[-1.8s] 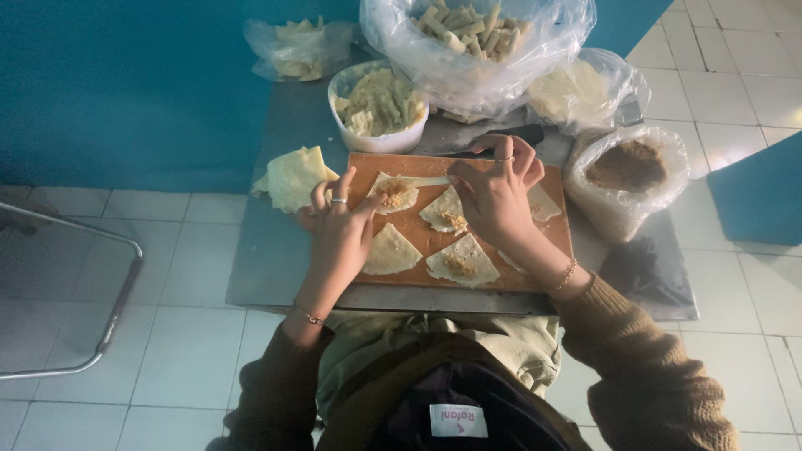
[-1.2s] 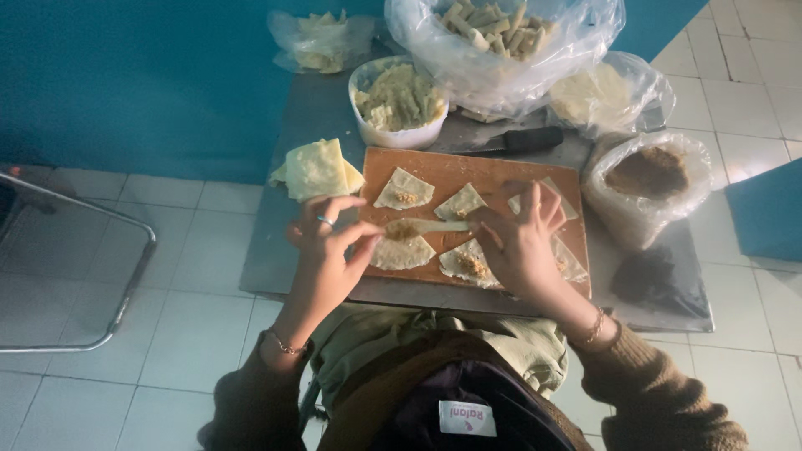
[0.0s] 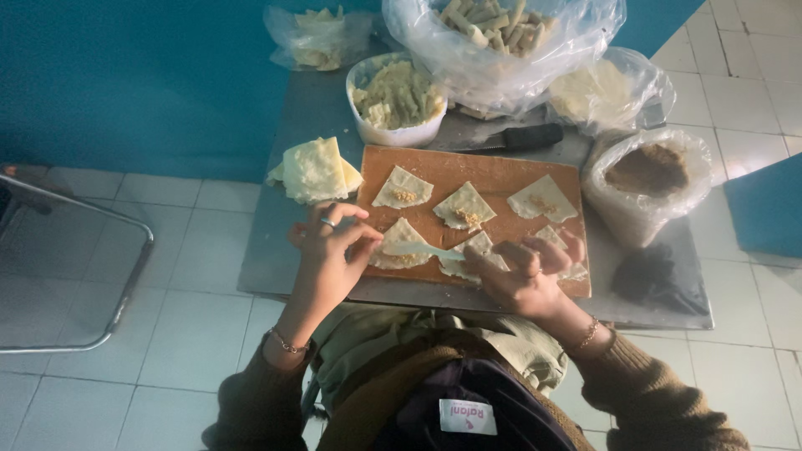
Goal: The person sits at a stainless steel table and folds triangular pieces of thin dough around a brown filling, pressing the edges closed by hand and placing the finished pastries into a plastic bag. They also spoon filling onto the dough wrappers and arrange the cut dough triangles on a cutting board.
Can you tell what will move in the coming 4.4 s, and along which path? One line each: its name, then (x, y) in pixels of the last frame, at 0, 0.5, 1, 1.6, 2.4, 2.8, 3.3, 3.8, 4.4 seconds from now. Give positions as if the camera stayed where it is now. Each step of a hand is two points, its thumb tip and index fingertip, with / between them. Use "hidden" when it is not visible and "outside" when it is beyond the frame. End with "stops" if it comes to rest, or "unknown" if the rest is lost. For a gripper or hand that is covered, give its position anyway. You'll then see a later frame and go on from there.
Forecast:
small pale plastic spoon: (421, 249) (421, 248) (438, 223) (631, 177) stops
left hand: (376, 244)/(376, 244) (377, 244)/(376, 245) (371, 236)/(378, 227) (436, 259)/(430, 244) (464, 256)/(464, 248) (462, 269)/(480, 242) (457, 278)/(478, 250) (459, 267)/(470, 240) (454, 257)/(467, 243)
right hand: (479, 268)/(468, 257) (480, 266)/(468, 253) (498, 244)/(493, 238) (569, 271)/(585, 232) (488, 278)/(501, 258) (485, 282)/(503, 248) (467, 293)/(489, 242) (480, 276)/(474, 246) (473, 269)/(485, 230)

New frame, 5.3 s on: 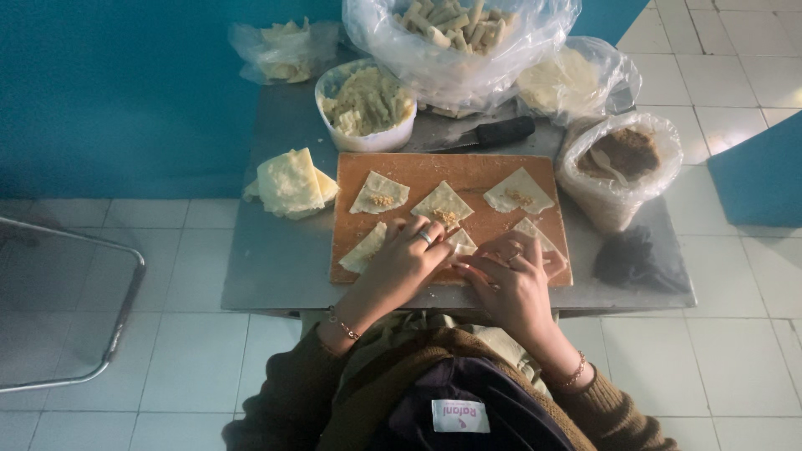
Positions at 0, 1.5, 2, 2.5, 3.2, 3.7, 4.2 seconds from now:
left hand: (450, 263)/(444, 251) (442, 250)/(446, 249) (447, 242)/(451, 237) (440, 239)/(454, 222) (414, 214)/(408, 202) (418, 209)/(415, 200) (437, 202)/(441, 196)
right hand: (463, 272)/(463, 258) (465, 264)/(463, 248) (472, 252)/(465, 242) (468, 248)/(464, 232) (490, 208)/(485, 197) (484, 195)/(486, 188) (459, 209)/(465, 197)

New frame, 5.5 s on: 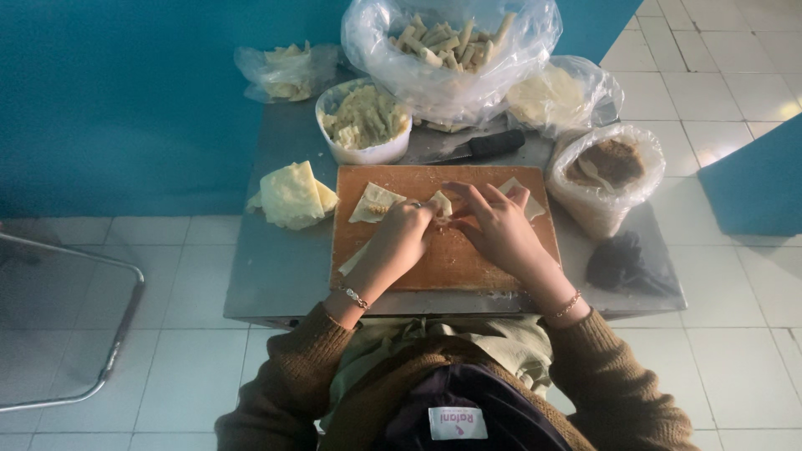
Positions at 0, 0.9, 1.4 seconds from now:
left hand: (422, 227)/(437, 211) (427, 218)/(429, 216) (440, 214)/(432, 210)
right hand: (448, 225)/(448, 185) (461, 222)/(455, 216) (445, 222)/(449, 207)

